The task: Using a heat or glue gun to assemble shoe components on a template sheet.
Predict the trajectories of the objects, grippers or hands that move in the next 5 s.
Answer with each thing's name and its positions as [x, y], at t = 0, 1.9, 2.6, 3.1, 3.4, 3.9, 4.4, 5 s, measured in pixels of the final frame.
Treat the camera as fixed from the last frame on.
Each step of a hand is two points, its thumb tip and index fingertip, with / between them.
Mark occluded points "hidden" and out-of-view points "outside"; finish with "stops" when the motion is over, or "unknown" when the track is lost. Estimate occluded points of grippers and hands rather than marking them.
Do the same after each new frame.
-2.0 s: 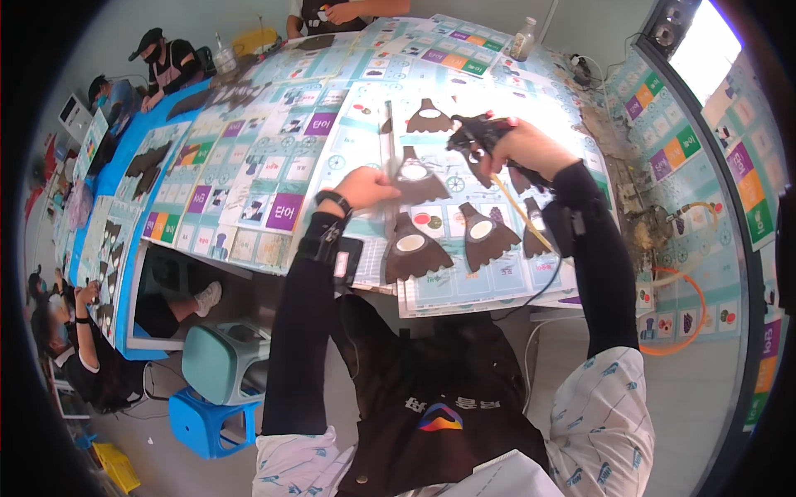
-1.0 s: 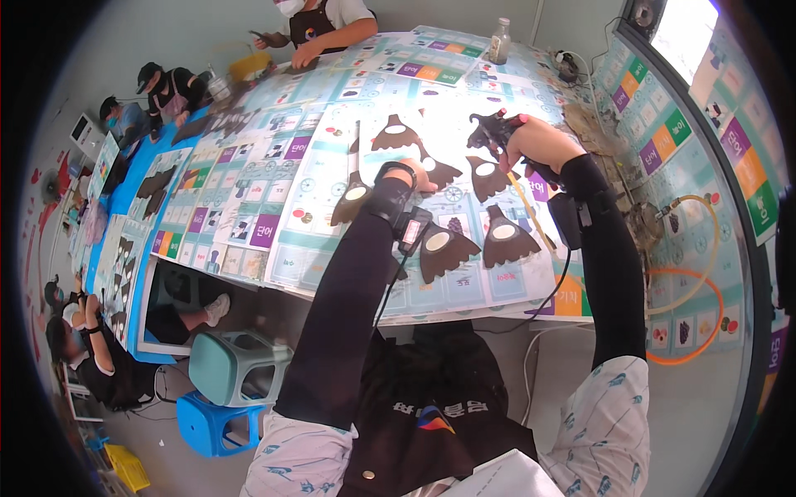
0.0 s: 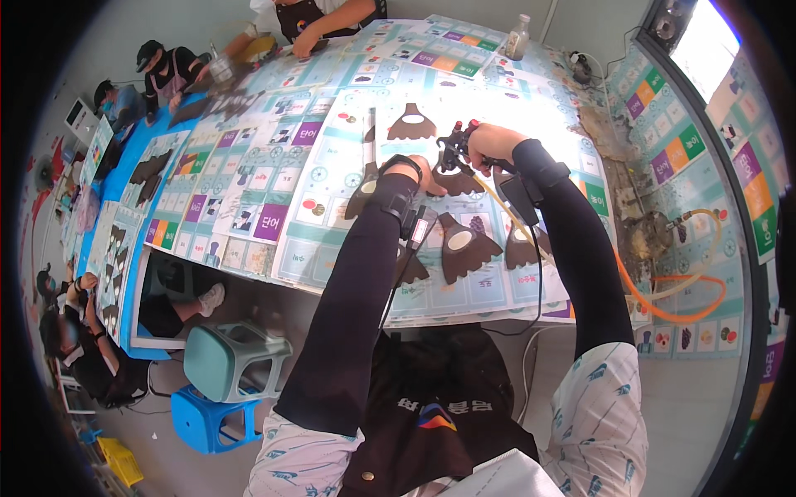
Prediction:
black glue spray gun with hoses: [456, 144] [464, 146] [458, 138] [460, 136] [469, 139] [461, 138] [487, 140] [544, 142]
brown webbed-foot piece with white oval: [456, 179] [456, 178] [456, 177] [456, 177] [455, 177] [454, 177] [448, 176] [431, 174]
left hand: [445, 195]/[416, 168] [443, 200]/[420, 166] [441, 201]/[414, 175] [440, 201]/[414, 176] [440, 201]/[416, 172] [440, 199]/[413, 168] [430, 196]/[417, 159] [497, 195]/[487, 174]
right hand: [478, 160]/[477, 163] [481, 164]/[483, 169] [477, 156]/[477, 162] [476, 153]/[479, 156] [487, 159]/[489, 163] [479, 156]/[479, 161] [503, 164]/[501, 166] [560, 162]/[555, 165]

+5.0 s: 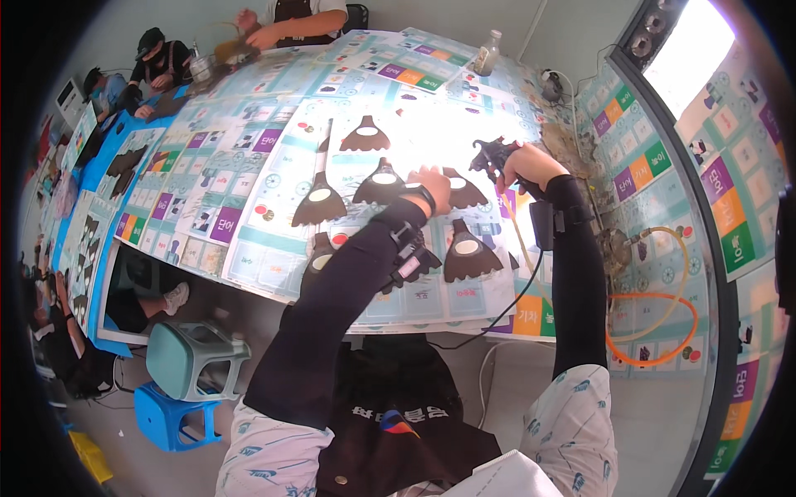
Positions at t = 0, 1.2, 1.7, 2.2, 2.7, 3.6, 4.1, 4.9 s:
black glue spray gun with hoses: [494, 157] [472, 166] [478, 166] [484, 166] [467, 166] [475, 160] [496, 150] [474, 114]
left hand: [447, 209]/[438, 188] [437, 202]/[433, 203] [430, 200]/[429, 201] [429, 202]/[429, 201] [428, 202]/[427, 201] [427, 203]/[428, 202] [421, 197]/[431, 190] [385, 161]/[390, 160]
right hand: [509, 176]/[504, 180] [491, 182]/[492, 185] [497, 182]/[498, 184] [502, 182]/[502, 183] [487, 186]/[486, 185] [493, 177]/[496, 180] [508, 170]/[504, 171] [489, 123]/[486, 129]

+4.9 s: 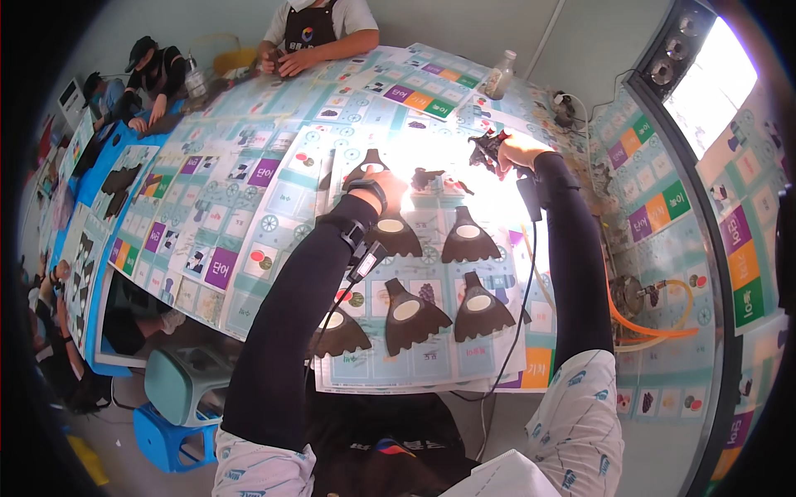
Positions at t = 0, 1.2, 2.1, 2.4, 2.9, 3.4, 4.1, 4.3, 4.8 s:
brown webbed-foot piece with white oval: [423, 179] [392, 159] stops

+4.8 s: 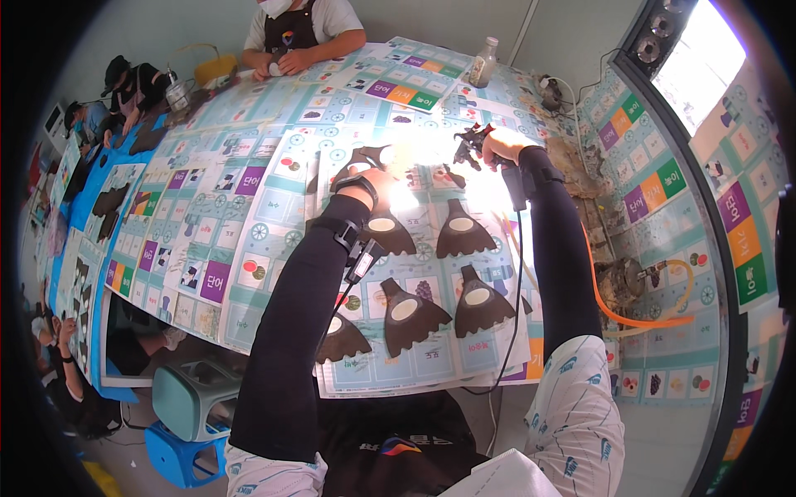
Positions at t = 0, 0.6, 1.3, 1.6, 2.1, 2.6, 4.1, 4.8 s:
black glue spray gun with hoses: [471, 143] [469, 146] [499, 113] [487, 115] [439, 138] [423, 151] [420, 158] [433, 155]
brown webbed-foot piece with white oval: [374, 155] [374, 155] [383, 155] [386, 154] [416, 185] [416, 191] [417, 189] [418, 185]
left hand: [380, 197]/[384, 194] [378, 197]/[386, 193] [407, 173]/[403, 169] [404, 172]/[404, 172] [377, 197]/[388, 195] stops
right hand: [489, 156]/[490, 161] [487, 159]/[488, 163] [517, 137]/[512, 138] [507, 140]/[501, 142] [453, 154]/[453, 158] [441, 174]/[442, 174] [433, 172]/[436, 174] [446, 172]/[448, 174]

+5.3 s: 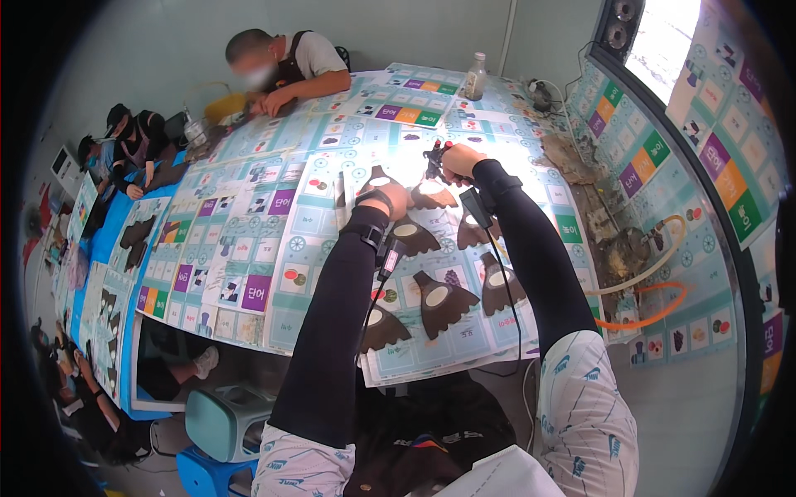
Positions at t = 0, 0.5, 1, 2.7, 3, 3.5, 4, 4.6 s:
black glue spray gun with hoses: [438, 159] [447, 161] [446, 164] [384, 152] [387, 151] [384, 155] [387, 150] [394, 151]
left hand: [392, 210]/[411, 205] [392, 208]/[409, 204] [395, 208]/[410, 205] [350, 216]/[370, 205] stops
right hand: [449, 174]/[449, 178] [459, 176]/[462, 179] [460, 180]/[461, 181] [400, 166]/[402, 167] [400, 167]/[402, 167] [397, 168]/[400, 169] [399, 166]/[402, 167] [407, 164]/[407, 165]

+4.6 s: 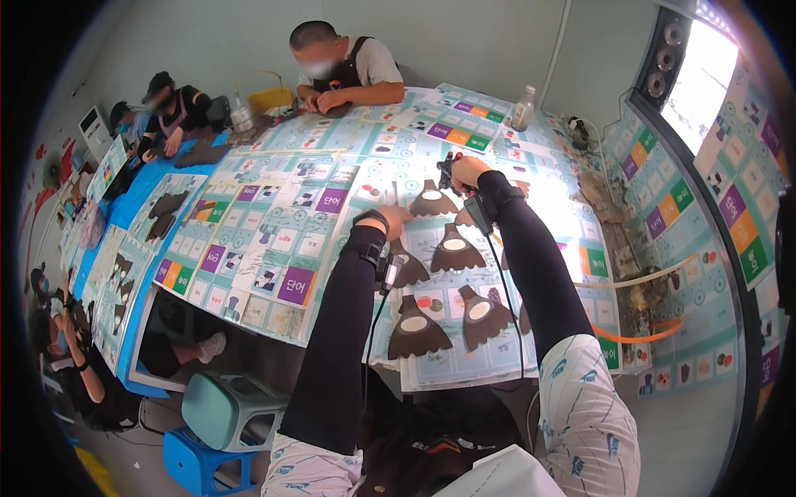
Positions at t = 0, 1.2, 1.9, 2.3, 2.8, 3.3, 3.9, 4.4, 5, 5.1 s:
black glue spray gun with hoses: [448, 169] [443, 175] [446, 177] [452, 175] [441, 172] [453, 173] [581, 256] [586, 294] [592, 301] [592, 301]
left hand: [392, 224]/[410, 216] [392, 224]/[410, 216] [392, 224]/[410, 216] [394, 224]/[411, 215] [393, 225]/[410, 216] [393, 224]/[410, 215] [358, 213]/[363, 203] [360, 356]/[357, 342] [374, 276]/[361, 261] [369, 271]/[360, 260]
right hand: [459, 183]/[458, 184] [450, 190]/[454, 191] [459, 197]/[459, 197] [462, 195]/[463, 195] [448, 188]/[450, 191] [463, 192]/[463, 194] [587, 273]/[588, 263] [596, 304]/[598, 288] [589, 357]/[592, 348] [591, 360]/[593, 351]

